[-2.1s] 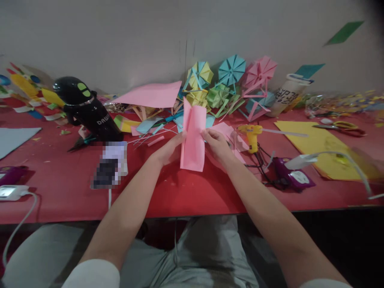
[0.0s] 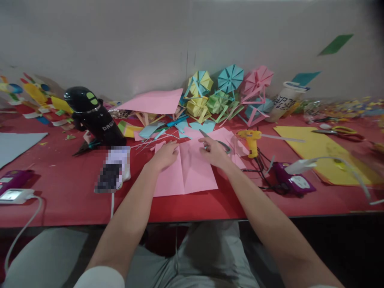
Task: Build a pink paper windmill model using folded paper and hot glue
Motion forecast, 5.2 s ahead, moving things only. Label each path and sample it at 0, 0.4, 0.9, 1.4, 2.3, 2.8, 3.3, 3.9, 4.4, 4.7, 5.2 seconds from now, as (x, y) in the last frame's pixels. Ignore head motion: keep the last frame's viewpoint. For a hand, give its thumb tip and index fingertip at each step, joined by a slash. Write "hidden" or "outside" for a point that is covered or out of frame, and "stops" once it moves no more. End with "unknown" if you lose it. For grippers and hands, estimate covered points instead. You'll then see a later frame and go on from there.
creased pink paper square: (184, 167) (189, 163) (187, 161) (193, 142) (188, 148) stops
left hand: (178, 153)/(183, 148) (179, 152)/(183, 144) (175, 139)/(175, 140) (176, 136)/(173, 131) (170, 145)/(174, 136) (168, 142)/(171, 136) (172, 140)/(172, 135) (172, 139)/(170, 135) (170, 138)/(169, 135) (169, 136)/(170, 133) (172, 138)/(171, 135)
right hand: (201, 149)/(198, 142) (205, 144)/(203, 136) (201, 146)/(201, 140) (212, 137)/(213, 133) (205, 144)/(195, 138) (207, 142)/(199, 133) (208, 139)/(206, 133) (208, 137)/(209, 134) (207, 138)/(209, 134) (207, 139)/(207, 134) (206, 139)/(202, 134)

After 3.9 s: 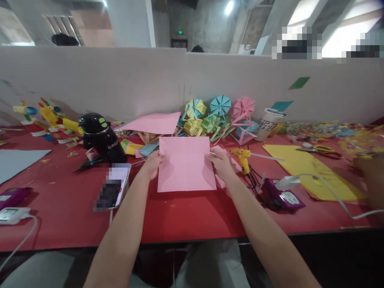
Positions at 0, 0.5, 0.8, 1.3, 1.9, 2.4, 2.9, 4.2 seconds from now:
creased pink paper square: (185, 163) (185, 163) (184, 164) (185, 165) (174, 162) (179, 150) (188, 161) (185, 157)
left hand: (172, 157)/(170, 153) (170, 156)/(169, 153) (170, 154)/(170, 151) (172, 156)/(171, 153) (173, 155)/(170, 152) (161, 143)/(164, 148) (168, 150)/(168, 149) (173, 155)/(169, 153)
right hand: (204, 155)/(205, 152) (204, 156)/(205, 153) (203, 157)/(203, 152) (202, 157)/(199, 152) (180, 183)/(174, 167) (194, 159)/(188, 159) (194, 159)/(204, 163) unknown

